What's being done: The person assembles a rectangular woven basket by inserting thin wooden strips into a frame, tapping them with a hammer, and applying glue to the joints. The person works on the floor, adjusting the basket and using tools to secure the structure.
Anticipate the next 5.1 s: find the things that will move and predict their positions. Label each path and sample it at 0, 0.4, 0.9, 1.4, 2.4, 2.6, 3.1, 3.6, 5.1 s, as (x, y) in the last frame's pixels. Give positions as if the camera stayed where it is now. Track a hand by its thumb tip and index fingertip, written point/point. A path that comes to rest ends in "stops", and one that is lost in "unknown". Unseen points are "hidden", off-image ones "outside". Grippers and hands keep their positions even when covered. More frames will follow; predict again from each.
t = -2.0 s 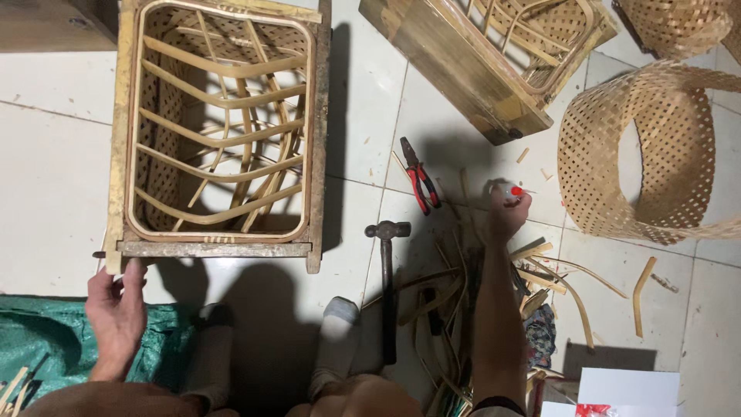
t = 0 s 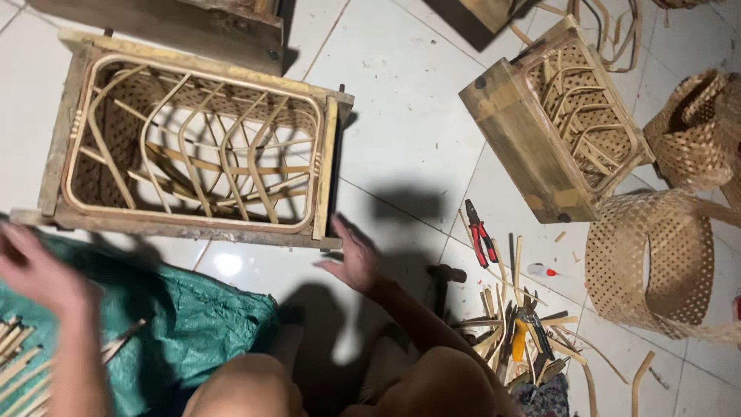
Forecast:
large basket in wooden frame: (195, 148) (192, 149) (99, 133) (212, 155) stops
smaller basket in wooden frame: (558, 125) (558, 125) (558, 125) (558, 125) (539, 125) (535, 132) (495, 155) (458, 166) (374, 202)
ball-peen hammer: (441, 295) (441, 295) (441, 295) (441, 295) (441, 295) (441, 295) (441, 295) (441, 295) (480, 337)
left hand: (23, 258)/(2, 251) (263, 255)/(243, 243) (225, 234)/(181, 229) (291, 298)/(280, 265) (313, 307)/(316, 275) (311, 307)/(316, 276) (325, 282)/(324, 254) (408, 253)/(415, 216) (351, 298)/(374, 282)
right hand: (323, 264)/(336, 217) (310, 257)/(315, 222) (242, 244)/(233, 200) (434, 139)/(457, 118) (494, 153)/(519, 143) (487, 164)/(519, 156) (469, 227)/(493, 222) (424, 245)/(440, 235) (469, 343)/(464, 345)

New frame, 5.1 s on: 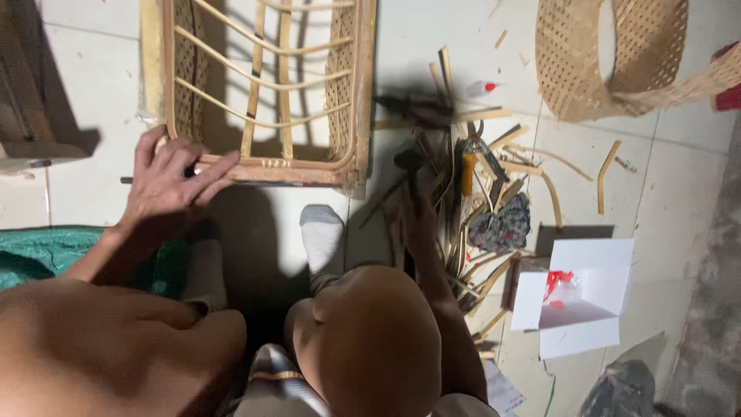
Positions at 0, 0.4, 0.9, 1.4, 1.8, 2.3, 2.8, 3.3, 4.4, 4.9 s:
smaller basket in wooden frame: (261, 75) (262, 72) (266, 58) (266, 15) (267, 10) (253, 5) outside (244, 12) (252, 54) (253, 60)
ball-peen hammer: (413, 185) (380, 138) (382, 76) (381, 7) outside outside outside (174, 40) (212, 137) (301, 182)
left hand: (225, 182)/(235, 152) (224, 177)/(233, 150) (175, 97)/(155, 61) (172, 88)/(162, 61) (174, 89)/(163, 62) (176, 92)/(165, 69) (171, 83)/(161, 58) (126, 133)/(164, 126) (110, 135)/(165, 123) (132, 143)/(133, 111)
right hand: (402, 195)/(401, 200) (383, 162)/(384, 142) (390, 99)/(383, 81) (391, 20)/(385, 0) outside outside outside (199, 77)/(189, 48) (241, 171)/(230, 132) (323, 208)/(314, 171)

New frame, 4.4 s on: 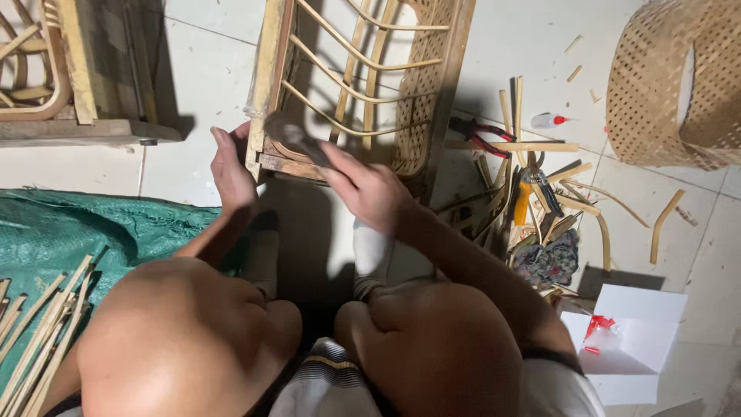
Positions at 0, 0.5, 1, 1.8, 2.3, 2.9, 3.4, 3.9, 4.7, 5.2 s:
smaller basket in wooden frame: (361, 75) (358, 80) (364, 79) (361, 67) (330, 69) (337, 71) (345, 65) (349, 66) (353, 62) (351, 58)
ball-peen hammer: (307, 144) (376, 193) (461, 204) (467, 157) (413, 237) (428, 230) (490, 174) outside outside outside
left hand: (214, 130)/(255, 123) (236, 141)/(235, 111) (321, 182)/(307, 150) (269, 128)/(256, 101) (245, 114)/(243, 105) (252, 126)/(251, 125) (256, 123)/(252, 111) (257, 127)/(252, 111) (258, 120)/(254, 108) (258, 121)/(254, 108)
right hand: (330, 178)/(324, 141) (393, 220)/(390, 184) (456, 220)/(457, 202) (462, 183)/(452, 190) (405, 251)/(415, 233) (420, 245)/(431, 235) (484, 184)/(473, 189) (505, 9)/outside (504, 7)/outside outside

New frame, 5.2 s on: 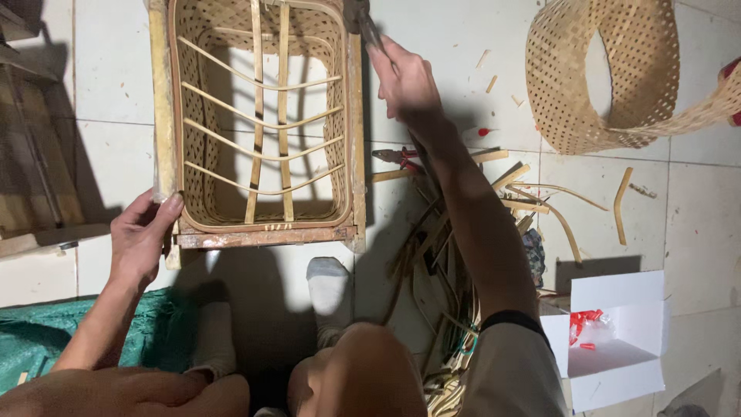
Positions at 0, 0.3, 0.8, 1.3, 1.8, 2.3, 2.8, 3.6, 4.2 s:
ball-peen hammer: (370, 32) (360, 48) (339, 8) outside outside outside (358, 64) (378, 253) (357, 255)
left hand: (178, 201)/(175, 188) (176, 202)/(173, 188) (176, 203)/(173, 188) (178, 201)/(173, 186) (171, 204)/(168, 186) (174, 204)/(166, 184) (178, 205)/(174, 189) (171, 208)/(177, 204) (179, 210)/(175, 194)
right hand: (376, 50)/(369, 37) (370, 71)/(365, 57) (349, 27)/(336, 23) (301, 7)/(299, 20) outside (304, 21)/(292, 10) (369, 87)/(366, 70) (375, 273)/(385, 258) (349, 264)/(364, 234)

